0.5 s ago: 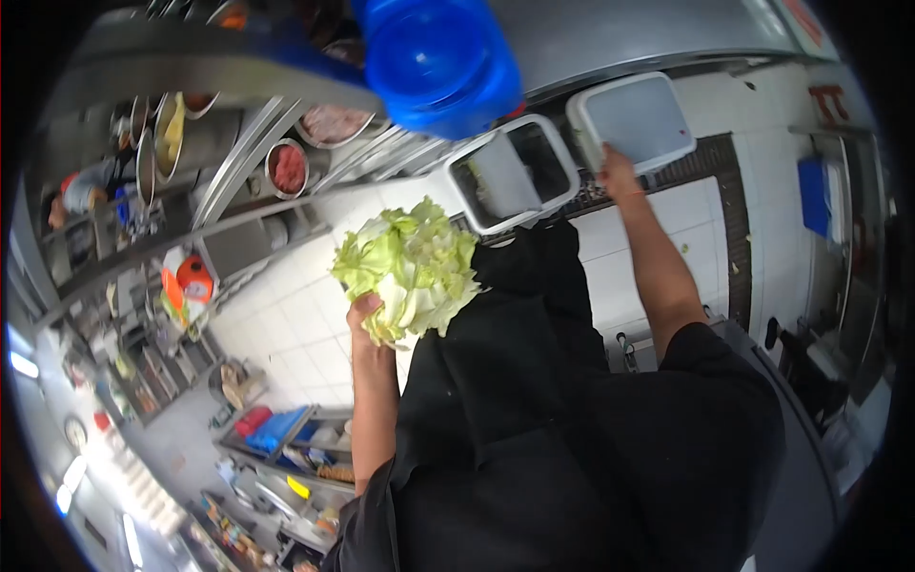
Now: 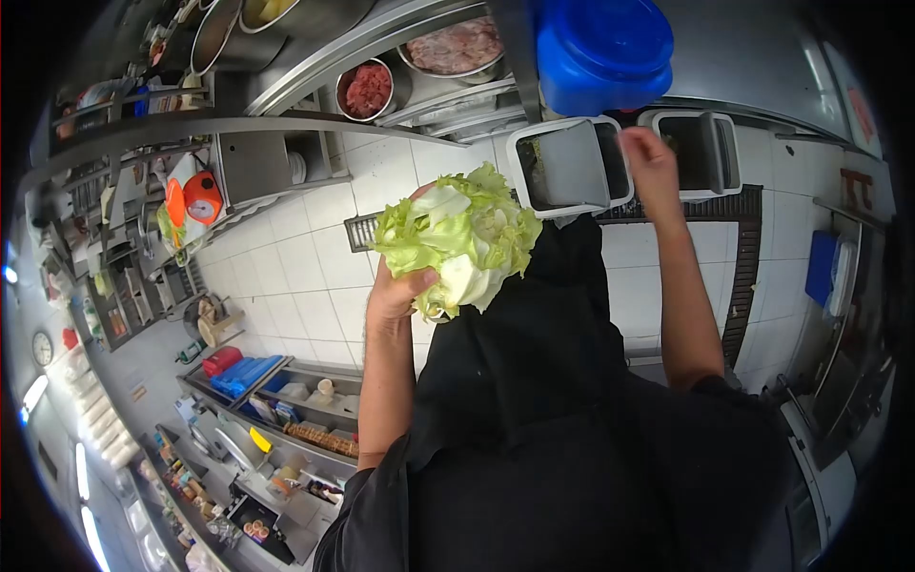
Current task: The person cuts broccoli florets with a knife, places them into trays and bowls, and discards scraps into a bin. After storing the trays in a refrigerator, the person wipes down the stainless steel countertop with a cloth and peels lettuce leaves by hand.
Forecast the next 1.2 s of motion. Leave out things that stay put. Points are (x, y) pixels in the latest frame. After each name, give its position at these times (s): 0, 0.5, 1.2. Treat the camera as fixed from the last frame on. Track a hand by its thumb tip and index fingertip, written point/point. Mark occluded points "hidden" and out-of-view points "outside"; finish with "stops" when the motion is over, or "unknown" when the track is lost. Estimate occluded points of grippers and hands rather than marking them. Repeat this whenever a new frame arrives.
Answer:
head of green lettuce: (457, 240) (397, 279) (489, 253)
left hand: (436, 274)/(429, 205) (374, 305)/(399, 221) (459, 273)/(467, 214)
right hand: (623, 137)/(618, 133) (444, 272)/(440, 256) (533, 249)/(524, 244)

